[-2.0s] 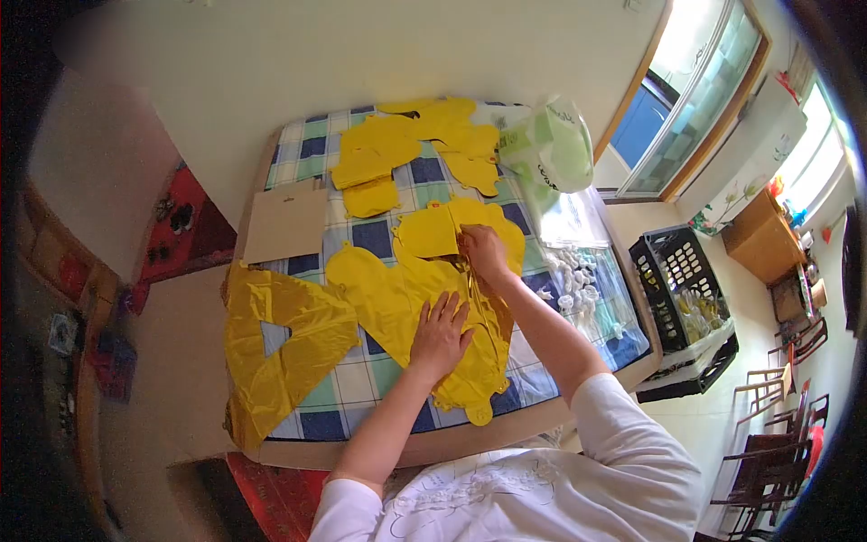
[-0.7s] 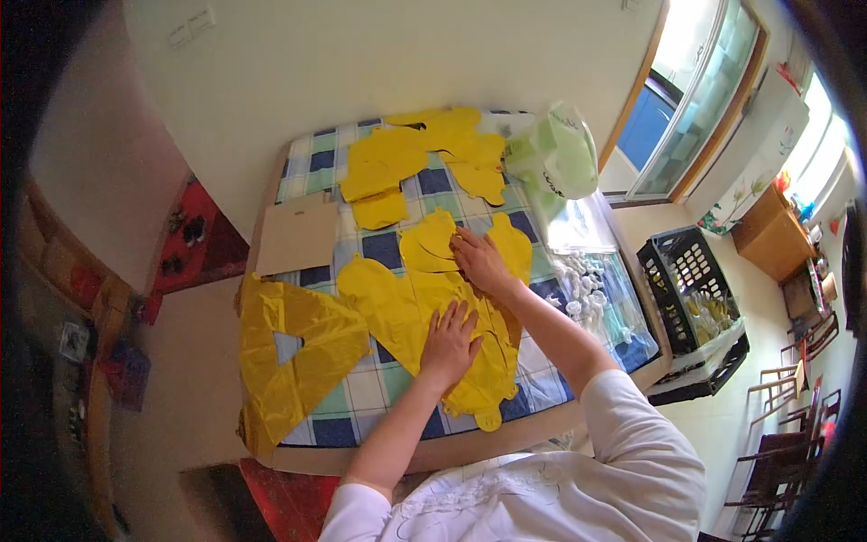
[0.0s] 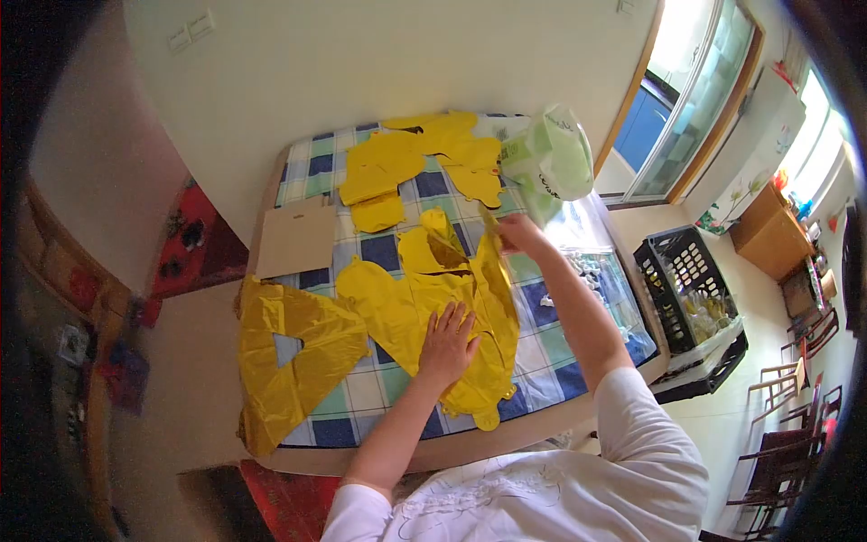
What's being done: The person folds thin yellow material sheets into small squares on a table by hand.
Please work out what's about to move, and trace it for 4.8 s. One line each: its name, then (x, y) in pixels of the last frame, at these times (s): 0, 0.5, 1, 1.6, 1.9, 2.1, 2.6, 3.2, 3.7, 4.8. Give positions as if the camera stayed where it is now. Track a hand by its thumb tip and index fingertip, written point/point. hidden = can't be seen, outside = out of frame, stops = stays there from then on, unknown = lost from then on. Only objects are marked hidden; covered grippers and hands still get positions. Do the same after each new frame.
gold foil letter balloon with red dot: (444, 298) (436, 304) (433, 295) (425, 319) (426, 317) (428, 319) (451, 330) (451, 326) (453, 329) (456, 331)
left hand: (477, 339)/(470, 314) (478, 340)/(470, 318) (455, 323)/(450, 307) (264, 275)/(262, 274) (185, 352)/(181, 348) (217, 305)/(213, 293) (463, 267)/(464, 251) (454, 271)/(451, 253) stops
right hand: (496, 226)/(498, 223) (475, 279)/(469, 259) (475, 289)/(466, 270) (473, 291)/(464, 270) (473, 289)/(464, 268) (473, 289)/(464, 269) (473, 291)/(464, 269) (467, 270)/(459, 251) (458, 251)/(459, 224) (511, 369)/(497, 328)

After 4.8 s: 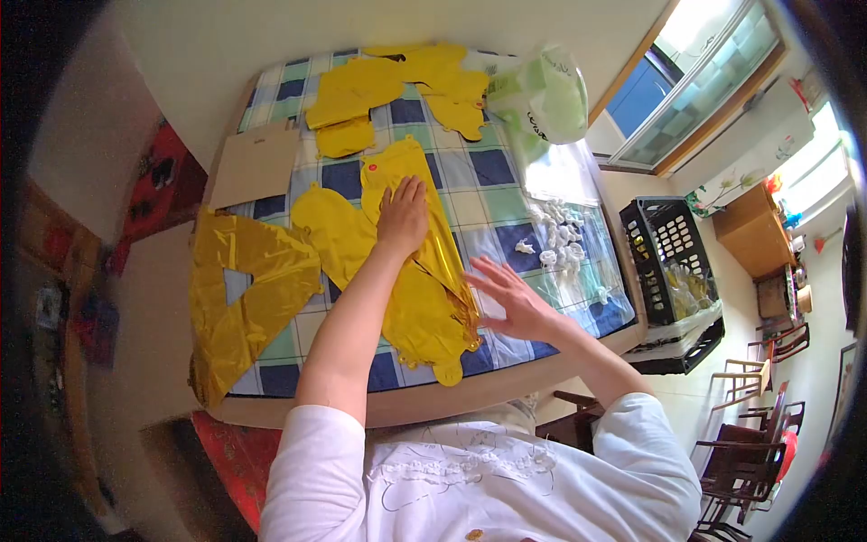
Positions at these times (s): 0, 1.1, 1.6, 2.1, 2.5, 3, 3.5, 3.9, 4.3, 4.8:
gold foil letter balloon with red dot: (420, 271) (389, 262) (393, 254) (407, 258) (411, 258) (413, 254) (412, 262) (419, 259) (415, 262) (418, 255)
left hand: (423, 203)/(420, 183) (306, 208)/(278, 205) (321, 188)/(311, 197) (363, 241)/(361, 221) (394, 238)/(377, 211) (402, 244)/(384, 226) (403, 274)/(380, 273) (414, 273)/(407, 268) (403, 245)/(387, 219) (411, 243)/(387, 217)
right hand: (478, 319)/(466, 270) (431, 241)/(423, 210) (426, 251)/(424, 211) (435, 235)/(425, 212) (428, 243)/(423, 209) (430, 238)/(424, 211) stops

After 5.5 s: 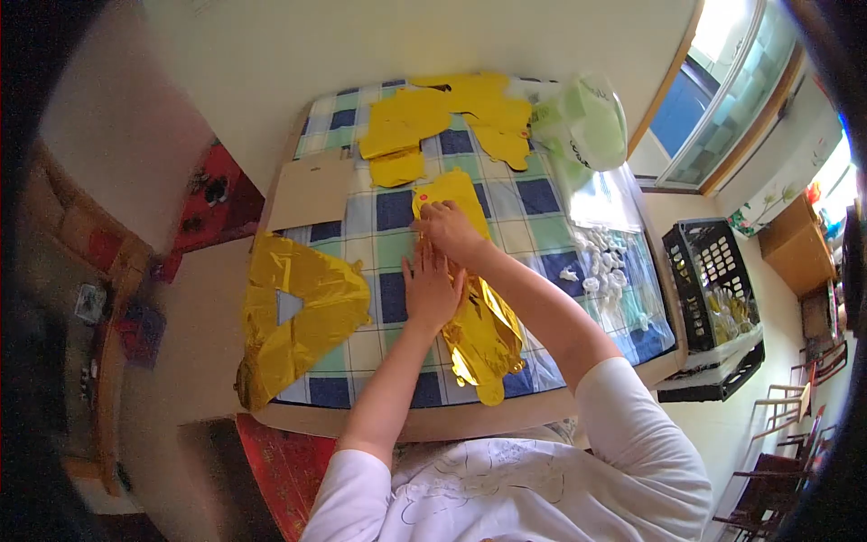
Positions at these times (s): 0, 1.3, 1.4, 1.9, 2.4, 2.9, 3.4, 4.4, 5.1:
gold foil letter balloon with red dot: (469, 287) (470, 284) (470, 283) (466, 290) (465, 299) (463, 292) (463, 287) (445, 223) (454, 223)
brown cardboard sheet: (312, 191) (312, 191) (312, 191) (312, 191) (312, 191) (312, 191) (319, 193) (461, 312) (468, 307)
left hand: (460, 271)/(438, 242) (461, 271)/(436, 245) (462, 271)/(437, 245) (458, 273)/(437, 243) (458, 370)/(452, 332) (369, 233)/(364, 209) (352, 206)/(355, 195) (482, 335)/(477, 302) (479, 322)/(471, 288)
right hand: (430, 236)/(420, 228) (437, 240)/(422, 229) (443, 241)/(427, 225) (460, 255)/(454, 236) (461, 255)/(455, 237) (464, 259)/(455, 236) (462, 256)/(456, 234) (470, 245)/(453, 241) (492, 289)/(485, 264)

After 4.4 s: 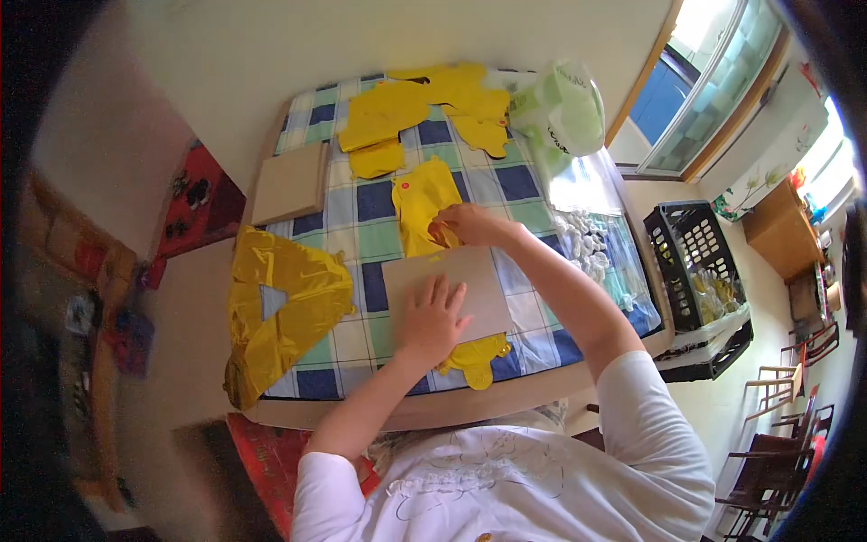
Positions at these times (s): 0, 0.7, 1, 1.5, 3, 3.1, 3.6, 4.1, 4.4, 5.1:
gold foil letter balloon with red dot: (425, 210) (434, 210) (434, 213) (437, 203) (460, 307) (460, 302) (464, 298) (446, 257) (446, 255) (434, 227)
brown cardboard sheet: (444, 298) (452, 292) (452, 296) (451, 293) (421, 341) (421, 341) (421, 341) (470, 235) (481, 248) (465, 295)
left hand: (466, 319)/(460, 287) (463, 308)/(453, 273) (461, 308)/(451, 275) (462, 306)/(450, 273) (441, 286)/(429, 257) (444, 289)/(429, 258) (443, 288)/(429, 258) (422, 243)/(405, 218) stops
right hand: (451, 231)/(434, 228) (474, 273)/(466, 250) (464, 230)/(473, 211) (463, 229)/(459, 218) (448, 271)/(438, 257) (459, 270)/(449, 258) (513, 296)/(513, 287) (477, 231)/(486, 233) (500, 252)/(509, 253) (523, 284)/(526, 280)

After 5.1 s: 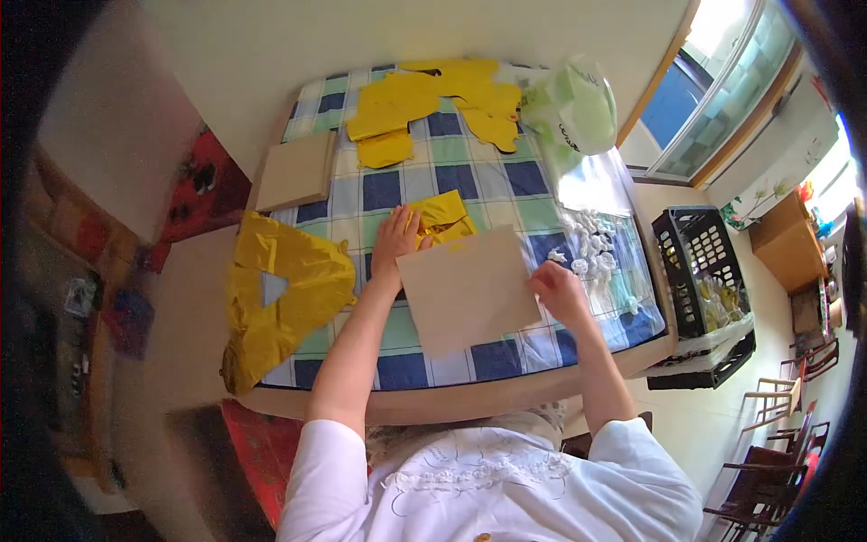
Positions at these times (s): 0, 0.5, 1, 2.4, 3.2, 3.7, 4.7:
gold foil letter balloon with red dot: (440, 220) (448, 242) (443, 251) (438, 250) (435, 252) (436, 253) (434, 226)
brown cardboard sheet: (469, 290) (468, 329) (482, 356) (482, 356) (482, 356) (482, 356) (476, 305)
right hand: (528, 281)/(532, 277) (466, 326)/(454, 296) (468, 261)/(462, 242) (444, 252)/(436, 228) (443, 255)/(435, 227) (448, 255)/(435, 227) (477, 249)/(480, 245)

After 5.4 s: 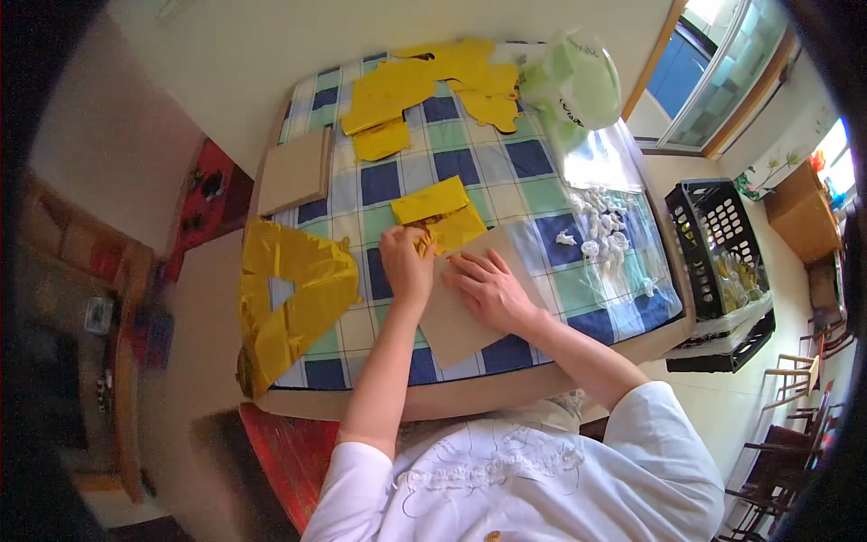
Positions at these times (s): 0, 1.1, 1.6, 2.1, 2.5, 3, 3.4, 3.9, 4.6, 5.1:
gold foil letter balloon with red dot: (439, 217) (438, 209) (447, 233) (440, 211) (444, 202) (445, 202) (444, 201) (448, 262) (456, 272) (461, 269)
brown cardboard sheet: (474, 298) (472, 296) (472, 295) (468, 295) (460, 288) (459, 288) (454, 291) (450, 303) (460, 306) (465, 304)
left hand: (430, 246)/(418, 231) (429, 245)/(419, 239) (427, 253)/(417, 247) (426, 246)/(417, 235) (427, 236)/(422, 226) (429, 236)/(423, 226) (426, 238)/(421, 226) (420, 252)/(423, 244) (413, 251)/(423, 249) (480, 293)/(482, 256)
right hand: (468, 293)/(449, 277) (488, 286)/(469, 268) (492, 285)/(473, 266) (496, 285)/(478, 263) (491, 287)/(476, 263) (487, 292)/(466, 266) (473, 292)/(455, 270) (475, 293)/(464, 271) (502, 279)/(494, 253) (505, 280)/(495, 255)

